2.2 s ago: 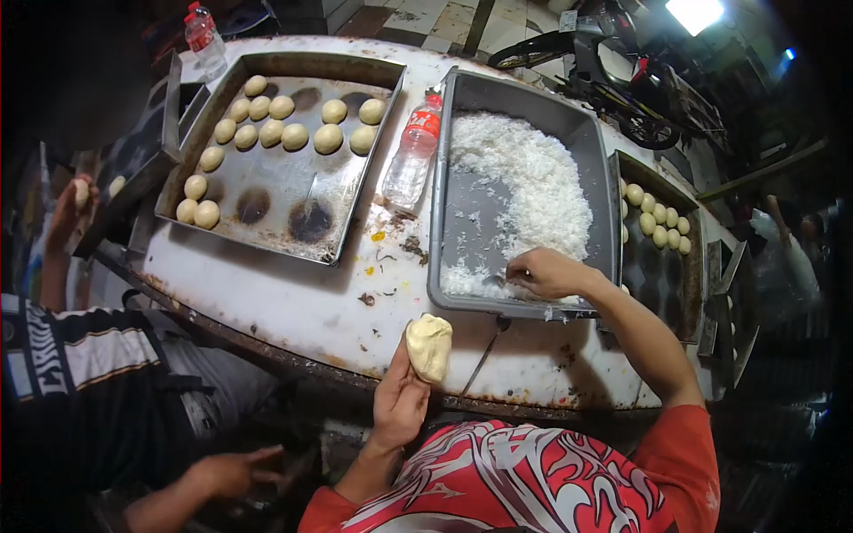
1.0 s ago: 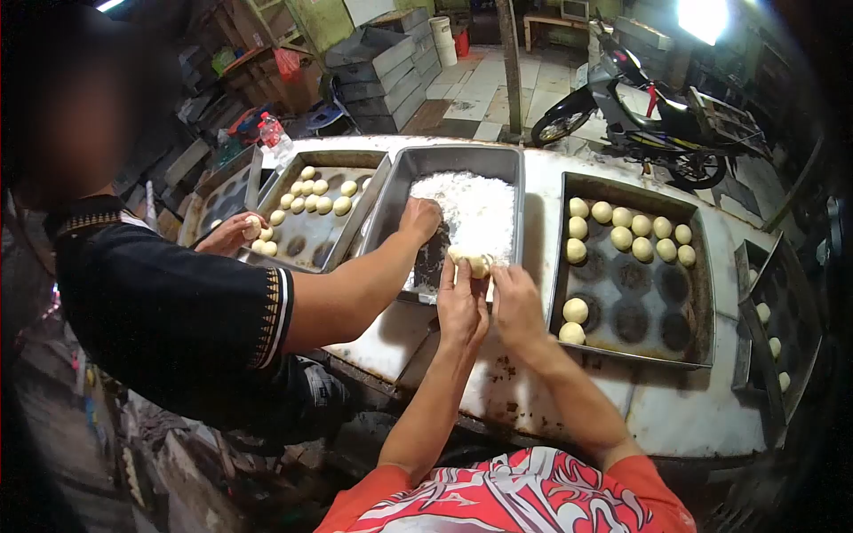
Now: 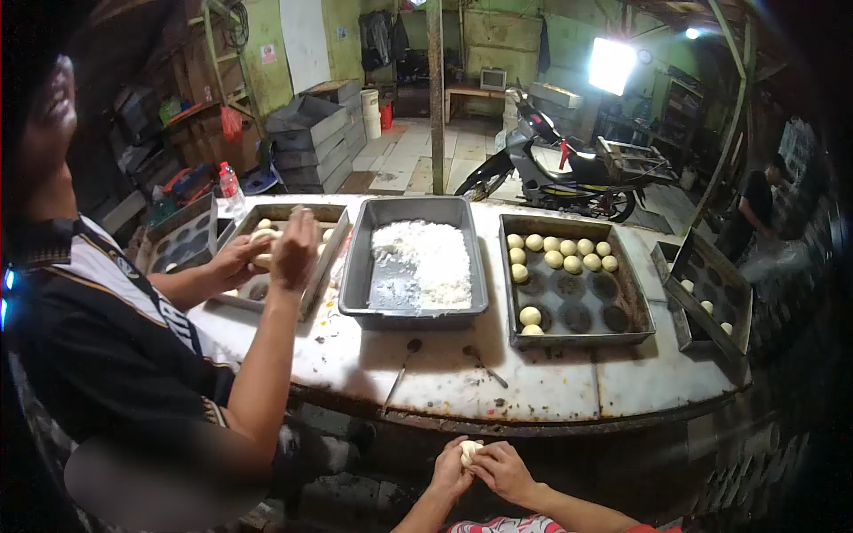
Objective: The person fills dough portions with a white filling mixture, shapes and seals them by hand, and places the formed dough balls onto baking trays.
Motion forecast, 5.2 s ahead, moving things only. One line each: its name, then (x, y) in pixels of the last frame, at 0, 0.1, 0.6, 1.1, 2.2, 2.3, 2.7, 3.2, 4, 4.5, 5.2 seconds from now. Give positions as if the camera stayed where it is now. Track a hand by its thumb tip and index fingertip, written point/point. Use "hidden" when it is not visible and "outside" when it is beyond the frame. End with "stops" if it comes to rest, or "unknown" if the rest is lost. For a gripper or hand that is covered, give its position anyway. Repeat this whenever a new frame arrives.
pale dough ball: (471, 453) (483, 452) (642, 385) hidden (693, 260) (690, 269) stops
pale dough ball: (530, 316) (530, 316) (530, 316) (530, 316) (598, 330) (600, 362) (613, 402) (538, 491) (421, 394) (352, 345) (409, 354)
metal spoon: (485, 366) (485, 366) (485, 366) (485, 366) (485, 366) (485, 366) (485, 366) (485, 366) (448, 370) (425, 372) (441, 362)
left hand: (463, 441)/(464, 431) (475, 440)/(479, 430) (657, 380)/(651, 373) (608, 346)/(610, 328) (593, 327)/(594, 316) (595, 356)/(595, 346) (618, 409)/(614, 399) (543, 500)/(528, 480) (410, 404)/(423, 384) (337, 344)/(357, 339) (385, 367)/(399, 348)
right hand: (472, 465)/(476, 457) (488, 470)/(491, 462) (658, 394)/(657, 392) (635, 390)/(635, 386) (688, 260)/(693, 255) (695, 246)/(693, 252) (646, 359)/(639, 360) (491, 382)/(494, 376) (501, 355)/(499, 347) (434, 371)/(433, 365) (462, 365)/(449, 351)

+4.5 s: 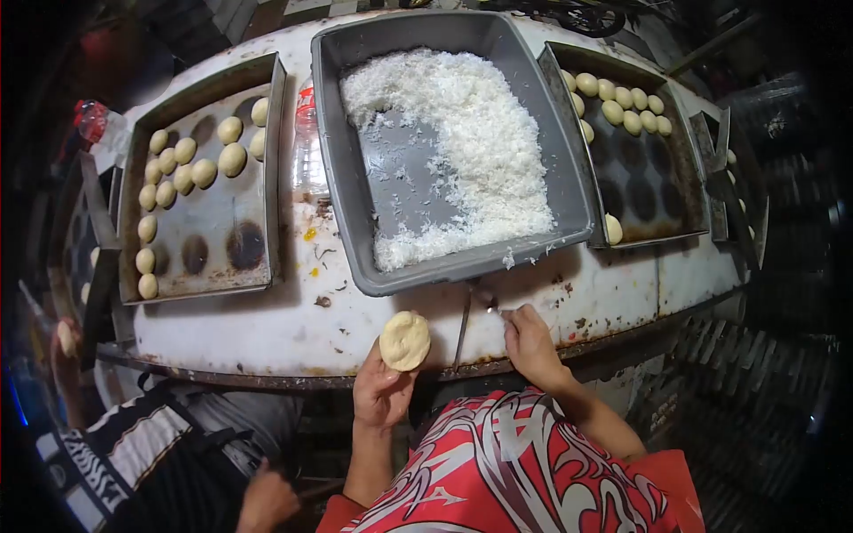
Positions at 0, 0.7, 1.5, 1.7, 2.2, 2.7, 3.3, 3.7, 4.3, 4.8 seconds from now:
pale dough ball: (404, 340) (493, 322) (541, 369) (546, 281) (488, 176) (576, 355) (609, 389) (671, 315) hidden hidden
metal spoon: (494, 309) (538, 320) (572, 192) (575, 180) (608, 199) (585, 279) (585, 279) hidden hidden hidden
left hand: (394, 368)/(403, 318) (477, 367)/(478, 316) (555, 402)/(543, 373) (562, 309)/(553, 279) (504, 165)/(464, 163) (611, 376)/(573, 350) (624, 397)/(620, 386) (690, 316)/(679, 306) (693, 294)/(703, 278) (637, 164)/(632, 149)
right hand: (517, 318)/(511, 306) (574, 328)/(564, 321) (598, 195)/(593, 198) (620, 181)/(602, 181) (637, 237)/(643, 214) (600, 340)/(583, 345) (635, 407)/(632, 397) (698, 344)/(698, 338) (704, 291)/(705, 288) (709, 287)/(711, 278)

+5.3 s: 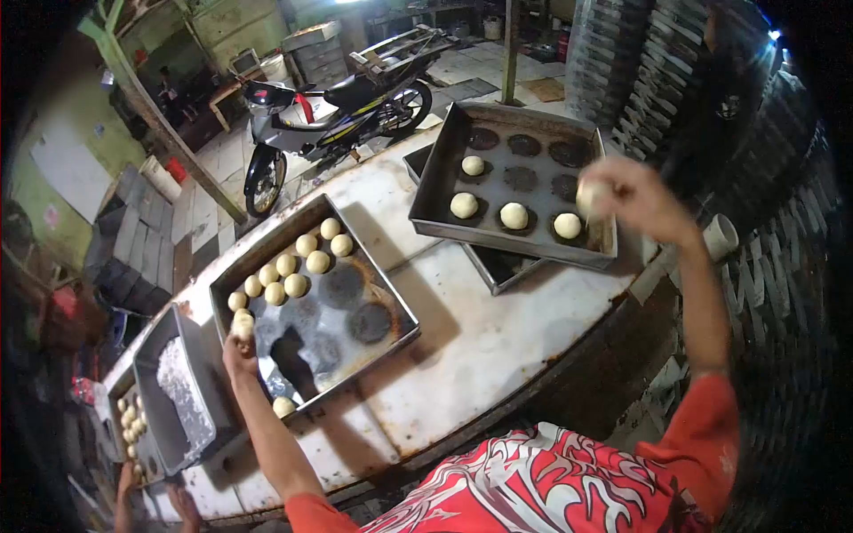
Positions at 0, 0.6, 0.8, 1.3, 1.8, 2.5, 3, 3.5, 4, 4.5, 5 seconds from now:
pale dough ball: (593, 197) (566, 181) stops
pale dough ball: (243, 324) (372, 462) (397, 478) outside outside (245, 488) (236, 475) (151, 424) (189, 485) outside outside
metal spoon: hidden hidden hidden hidden hidden hidden (199, 424) (233, 443) (268, 460) (264, 466) (264, 466)
left hand: (239, 327)/(243, 320) (368, 473)/(358, 452) (398, 481)/(386, 471) outside outside/(288, 532) (185, 407)/(186, 404) (172, 388)/(176, 389) (157, 421)/(158, 411) (197, 480)/(190, 473) outside outside/(356, 530)
right hand: (598, 200)/(586, 179) (553, 168)/(561, 165) (506, 236)/(506, 235) outside (265, 446)/(265, 439) (192, 416)/(195, 413) (191, 418)/(194, 417) (171, 428)/(165, 423) (263, 464)/(261, 461) outside (367, 530)/(362, 527)

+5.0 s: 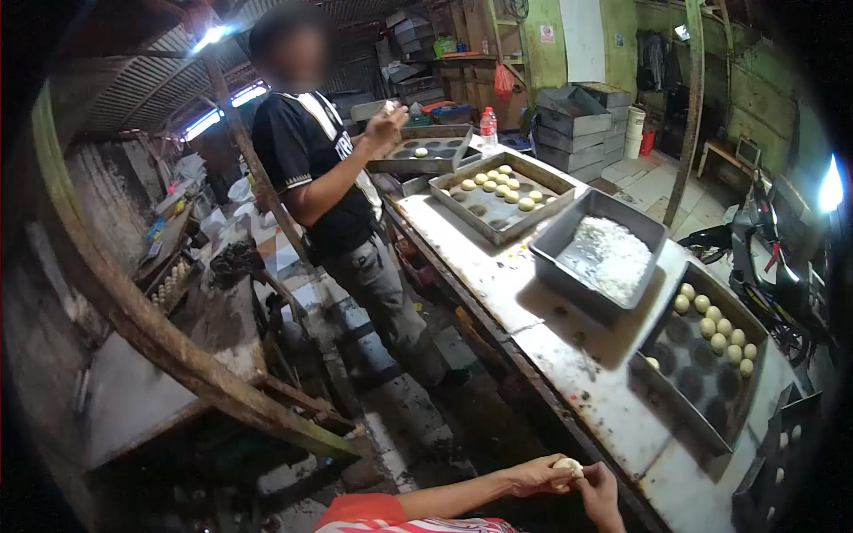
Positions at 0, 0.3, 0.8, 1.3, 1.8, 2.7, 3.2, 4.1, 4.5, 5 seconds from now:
pale dough ball: (568, 469) (678, 491) (709, 501) (739, 509) hidden hidden hidden hidden hidden hidden
pale dough ball: (718, 344) (718, 344) (718, 344) (718, 344) (718, 344) (718, 344) (718, 344) (629, 452) (548, 490) (533, 329)
metal spoon: (585, 356) (585, 356) (585, 356) (585, 356) (585, 356) (585, 356) (585, 356) (585, 356) (585, 356) (597, 320)
left hand: (571, 465)/(576, 465) (678, 491)/(686, 469) (592, 450)/(598, 432) (657, 416)/(665, 406) (729, 483)/(739, 473) (750, 493)/(758, 485) (718, 469)/(728, 457) (650, 423)/(657, 419) (555, 464)/(580, 461) (546, 288)/(559, 272)
right hand: (578, 475)/(581, 470) (672, 517)/(673, 507) (683, 498)/(688, 491) (673, 499)/(680, 492) unknown

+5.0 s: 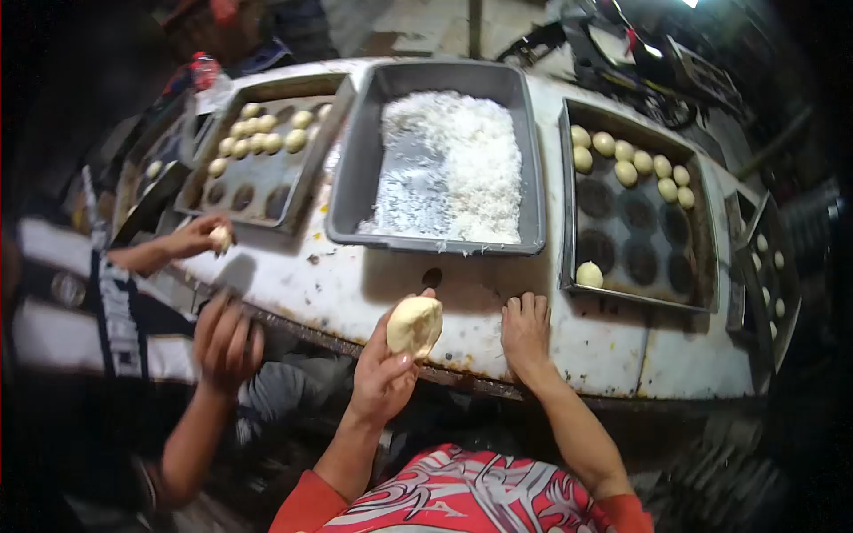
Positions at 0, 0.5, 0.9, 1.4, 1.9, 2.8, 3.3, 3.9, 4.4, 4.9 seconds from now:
pale dough ball: (414, 326) (452, 337) (441, 276) (434, 207) (436, 206) (501, 245) (464, 226) (507, 247) (640, 397) (707, 386)
metal spoon: (493, 268) (482, 212) (485, 191) (489, 161) (461, 191) hidden hidden hidden hidden hidden
left hand: (412, 363)/(410, 299) (419, 326)/(459, 289) (386, 251)/(408, 206) (400, 141)/(409, 149) (413, 136)/(418, 137) (539, 223)/(530, 195) (465, 184)/(480, 181) (529, 225)/(534, 205) (679, 413)/(681, 391) (726, 399)/(739, 379)
right hand: (506, 311)/(514, 304) (502, 207)/(502, 205) (525, 218)/(527, 215) (501, 138)/(496, 142) (467, 215)/(454, 176) (572, 276)/(590, 257) (480, 219)/(488, 191) (539, 236)/(538, 229) (683, 415)/(691, 403) (722, 411)/(722, 408)

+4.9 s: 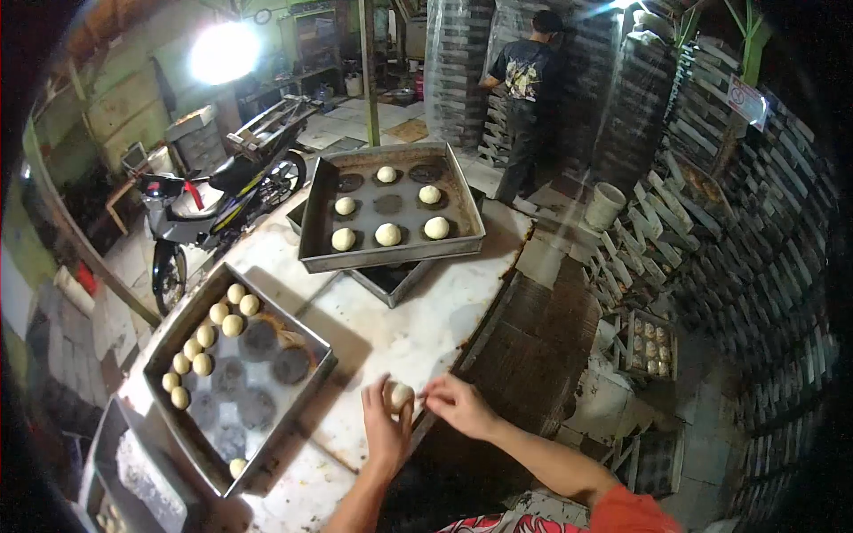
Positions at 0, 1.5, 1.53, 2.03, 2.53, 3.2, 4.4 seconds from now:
pale dough ball: (400, 396) (388, 201) stops
pale dough ball: (239, 468) (239, 468) (239, 468) (236, 459) (232, 447) outside hidden
left hand: (406, 396)/(386, 372) (324, 440)/(314, 435) (308, 445)/(297, 439) (238, 459)/(229, 454) (217, 450)/(224, 428) outside outside
right hand: (429, 396)/(428, 393) (371, 189)/(368, 175) (368, 185)/(366, 173) (262, 402)/(255, 388) (284, 421)/(280, 412) outside outside

